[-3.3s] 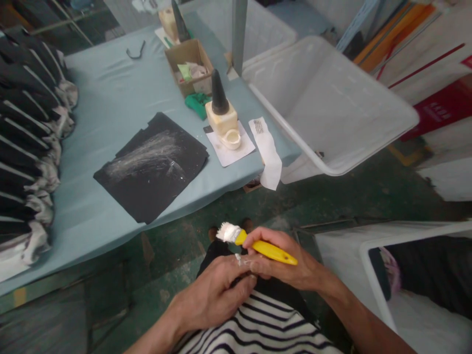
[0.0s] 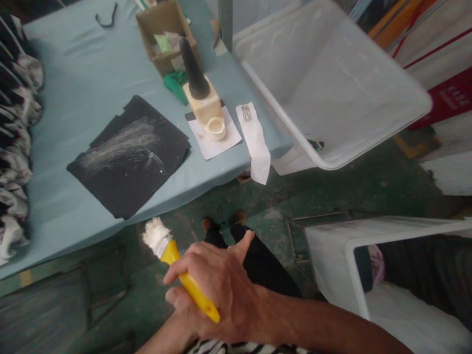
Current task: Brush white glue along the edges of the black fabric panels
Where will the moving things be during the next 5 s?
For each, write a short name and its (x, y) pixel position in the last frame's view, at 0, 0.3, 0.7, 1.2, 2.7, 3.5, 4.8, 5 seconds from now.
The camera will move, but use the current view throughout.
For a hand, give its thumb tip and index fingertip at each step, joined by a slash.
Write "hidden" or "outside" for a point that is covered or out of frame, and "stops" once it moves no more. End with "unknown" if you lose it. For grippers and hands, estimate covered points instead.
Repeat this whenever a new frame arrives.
yellow-handled glue brush: (181, 270) (208, 249) (227, 222) (191, 248) (239, 227) (235, 246) (242, 247) (242, 248)
right hand: (164, 296)/(165, 290) (201, 266)/(193, 270) (226, 231)/(219, 233) (184, 266)/(177, 262) (233, 230)/(232, 239) (224, 262)/(227, 255) (227, 256)/(225, 260) (226, 256)/(225, 262)

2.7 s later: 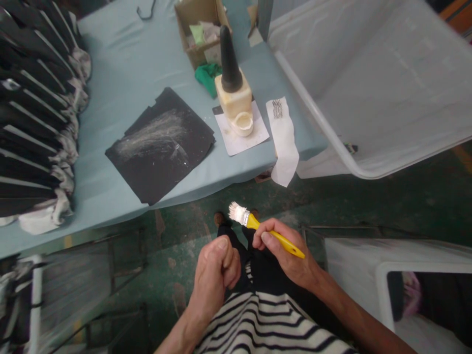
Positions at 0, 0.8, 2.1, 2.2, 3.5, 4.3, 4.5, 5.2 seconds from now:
yellow-handled glue brush: (265, 230) (263, 251) (273, 253) (272, 255) (280, 257) (266, 250) (277, 238) (276, 225)
left hand: (228, 234)/(224, 268) (251, 260)/(244, 278) (249, 252)/(234, 267) (248, 253)/(233, 268) (251, 292)/(216, 247) (246, 248)/(249, 256) (220, 240)/(229, 261) (222, 240)/(224, 248)
right hand: (260, 232)/(256, 240) (251, 265)/(252, 258) (254, 259)/(253, 264) (253, 259)/(253, 265) (269, 263)/(264, 273) (260, 251)/(249, 257) (270, 242)/(259, 243) (270, 225)/(266, 228)

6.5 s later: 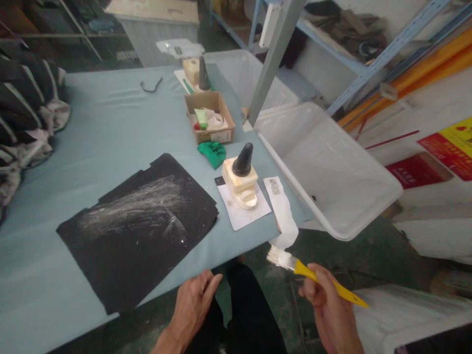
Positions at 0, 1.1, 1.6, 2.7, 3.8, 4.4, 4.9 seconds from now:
yellow-handled glue brush: (316, 276) (279, 207) (286, 219) (281, 213) (274, 195) (282, 187) (277, 199)
left hand: (219, 275)/(213, 290) (226, 240)/(228, 241) stops
right hand: (316, 266)/(307, 266) (280, 192)/(277, 210) (285, 208)/(282, 222) (285, 201)/(278, 212) (263, 187)/(264, 193) (272, 180)/(271, 188) (264, 192)/(263, 195)

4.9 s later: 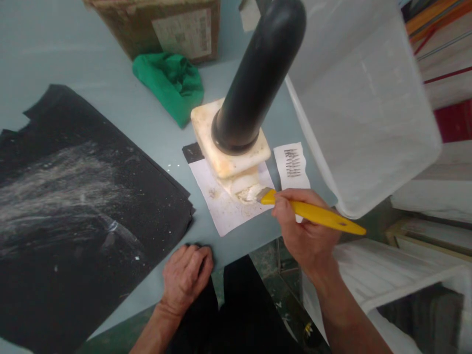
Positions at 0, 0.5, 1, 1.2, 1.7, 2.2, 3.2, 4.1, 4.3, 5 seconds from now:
yellow-handled glue brush: (302, 208) (280, 216) (273, 207) (276, 192) (266, 187) (262, 180) (265, 186) stops
left hand: (208, 252)/(211, 256) (208, 252)/(211, 256) (207, 252)/(211, 257) (208, 252)/(211, 257) (209, 252)/(211, 257) (208, 251)/(211, 256) (208, 253)/(212, 255) (211, 252)/(212, 255) (214, 232)/(217, 226) (228, 199)/(232, 182)
right hand: (278, 196)/(274, 198) (264, 207)/(255, 206) (267, 205)/(251, 202) (264, 195)/(253, 193) (264, 187)/(263, 185) (260, 190)/(258, 174) (249, 204)/(245, 200) (250, 198)/(247, 210) (251, 199)/(249, 212) (259, 203)/(257, 212)

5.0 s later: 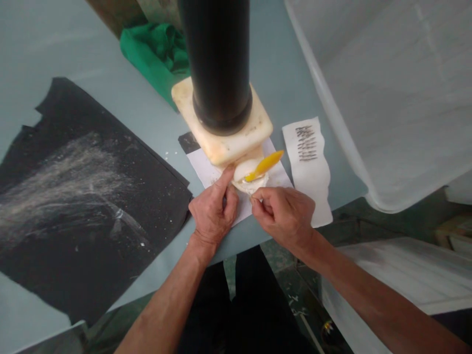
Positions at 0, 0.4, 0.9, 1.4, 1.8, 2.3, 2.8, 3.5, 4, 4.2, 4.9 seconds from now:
left hand: (227, 187)/(231, 169) (228, 188)/(232, 170) (238, 192)/(233, 170) (239, 192)/(233, 169) (239, 191)/(234, 169) (235, 189)/(234, 170) stops
right hand: (260, 191)/(258, 202) (265, 194)/(264, 201) (252, 204)/(250, 216) (258, 201)/(260, 195) (249, 193)/(245, 195) (253, 195)/(252, 200) (325, 201)/(318, 203) (262, 193)/(257, 196) (262, 192)/(263, 203) (265, 190)/(265, 199) (266, 200)/(269, 193)

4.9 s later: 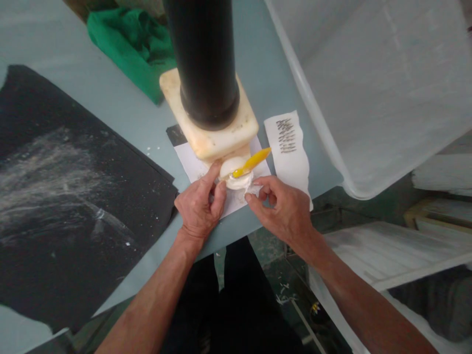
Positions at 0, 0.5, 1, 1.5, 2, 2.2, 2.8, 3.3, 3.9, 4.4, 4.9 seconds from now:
right hand: (250, 193)/(254, 185) (251, 186)/(258, 182) (243, 185)/(246, 193) (276, 163)/(275, 176) (254, 181)/(254, 181) (249, 182)/(253, 179) (262, 174)/(265, 178) (278, 170)/(279, 178) (254, 177)/(257, 179) (280, 180)/(286, 182) (267, 181)/(264, 186)

